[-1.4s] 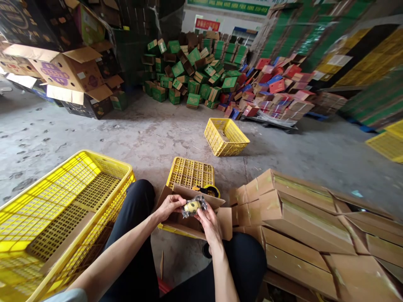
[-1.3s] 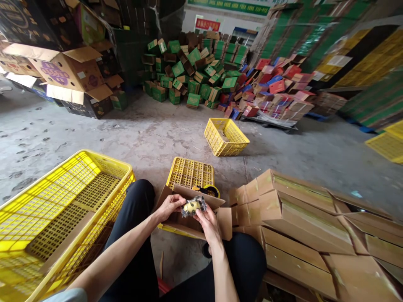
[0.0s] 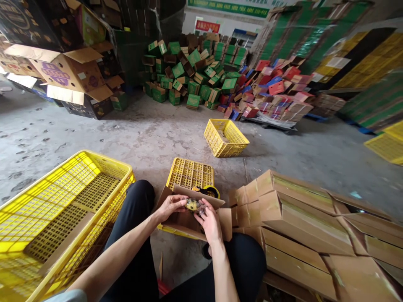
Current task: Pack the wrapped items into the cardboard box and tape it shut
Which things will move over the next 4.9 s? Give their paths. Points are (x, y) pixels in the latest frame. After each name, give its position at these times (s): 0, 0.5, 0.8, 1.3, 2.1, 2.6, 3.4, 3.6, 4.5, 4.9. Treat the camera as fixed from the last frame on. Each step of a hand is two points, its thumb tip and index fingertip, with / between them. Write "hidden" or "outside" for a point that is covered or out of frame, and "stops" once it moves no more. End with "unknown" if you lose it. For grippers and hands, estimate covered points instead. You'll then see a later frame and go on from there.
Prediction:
left hand: (187, 201)/(189, 198) (189, 208)/(190, 193) (188, 202)/(190, 197) (188, 205)/(189, 201) (191, 211)/(190, 198) (190, 211)/(191, 201) (189, 209)/(190, 200) (190, 209)/(189, 202) (189, 211)/(190, 201) (190, 214)/(192, 196)
right hand: (208, 205)/(203, 200) (203, 207)/(201, 203) (197, 211)/(198, 201) (199, 208)/(200, 198) (197, 211)/(200, 200) (196, 212)/(198, 201) (195, 212)/(199, 198) (197, 209)/(198, 199) stops

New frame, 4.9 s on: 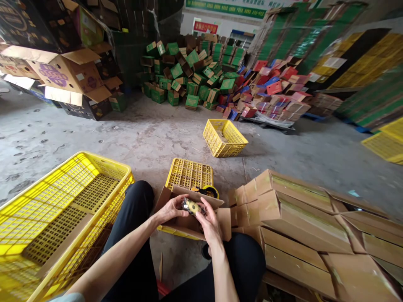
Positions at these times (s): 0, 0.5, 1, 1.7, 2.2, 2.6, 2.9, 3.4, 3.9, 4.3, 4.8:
left hand: (189, 215)/(191, 196) (189, 216)/(190, 201) (188, 206)/(191, 201) (188, 212)/(189, 193) (188, 208)/(188, 201) (189, 212)/(190, 201) (189, 212)/(189, 203) (189, 215)/(190, 202) (190, 217)/(192, 203) (189, 214)/(191, 199) (187, 209)/(188, 200)
right hand: (198, 210)/(201, 198) (191, 215)/(192, 202) (194, 215)/(197, 206) (200, 208)/(201, 198) (194, 212)/(197, 199) (195, 212)/(195, 201) (193, 212)/(194, 203) (191, 216)/(192, 204) (192, 216)/(195, 206) (194, 212)/(195, 206) (200, 210)/(204, 197)

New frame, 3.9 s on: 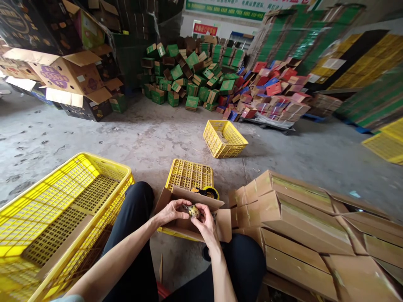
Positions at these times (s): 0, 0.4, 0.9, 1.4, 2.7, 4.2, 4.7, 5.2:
left hand: (189, 218)/(192, 204) (188, 214)/(191, 200) (187, 210)/(188, 201) stops
right hand: (192, 217)/(195, 207) (193, 213)/(195, 207) (200, 210)/(204, 198) (198, 210)/(199, 202) (201, 209)/(200, 208) (203, 209)/(203, 200) (198, 212)/(198, 205) (196, 212)/(198, 200)

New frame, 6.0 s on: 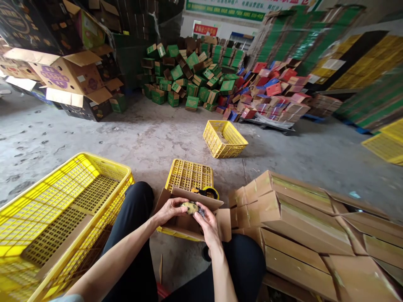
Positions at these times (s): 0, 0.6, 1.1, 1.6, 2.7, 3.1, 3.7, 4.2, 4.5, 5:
left hand: (187, 209)/(189, 202) (187, 208)/(188, 202) (188, 209)/(189, 197) (187, 212)/(187, 203) (186, 204)/(183, 206) (185, 201)/(184, 207) (188, 210)/(190, 205) (187, 212)/(190, 203) (187, 217)/(191, 198) (187, 210)/(187, 202)
right hand: (196, 211)/(197, 202) (196, 211)/(196, 202) (198, 211)/(199, 202) (204, 206)/(204, 198) (200, 208)/(200, 206) (202, 208)/(202, 207) (202, 207)/(201, 205) (203, 206)/(197, 204) (197, 211)/(198, 205) (195, 212)/(196, 206)

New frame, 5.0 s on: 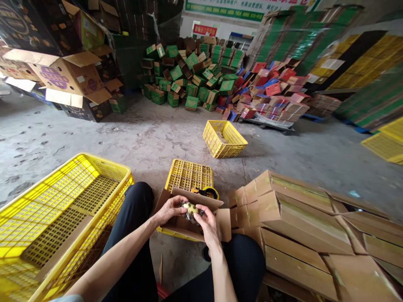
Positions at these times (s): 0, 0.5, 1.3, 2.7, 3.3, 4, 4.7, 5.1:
left hand: (186, 210)/(187, 202) (182, 207)/(185, 198) (180, 200)/(181, 199) (186, 207)/(188, 201) (186, 207)/(187, 201) (186, 206)/(185, 204) (179, 192)/(187, 200) (185, 206)/(186, 202)
right hand: (194, 212)/(196, 206) (208, 206)/(204, 203) (197, 209)/(198, 210) (204, 208)/(205, 198) (204, 208)/(204, 209) (200, 210)/(200, 209) stops

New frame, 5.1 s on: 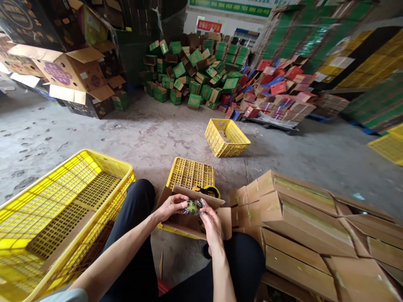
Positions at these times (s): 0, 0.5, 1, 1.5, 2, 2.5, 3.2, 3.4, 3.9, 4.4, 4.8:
left hand: (187, 204)/(188, 200) (187, 208)/(187, 192) (188, 211)/(188, 194) (188, 211)/(190, 195) (186, 199)/(187, 199) (188, 210)/(187, 199) (189, 217)/(191, 206) (190, 217)/(192, 206) (188, 207)/(190, 199) (187, 200)/(189, 200) (188, 206)/(188, 193)
right hand: (202, 210)/(202, 211) (204, 209)/(207, 204) (199, 211)/(199, 204) (198, 211)/(198, 204) (194, 215)/(193, 206) (196, 211)/(197, 201) (198, 209)/(196, 208) (200, 208)/(197, 209) (202, 208)/(200, 208) (195, 214)/(192, 216) (198, 212)/(196, 215)

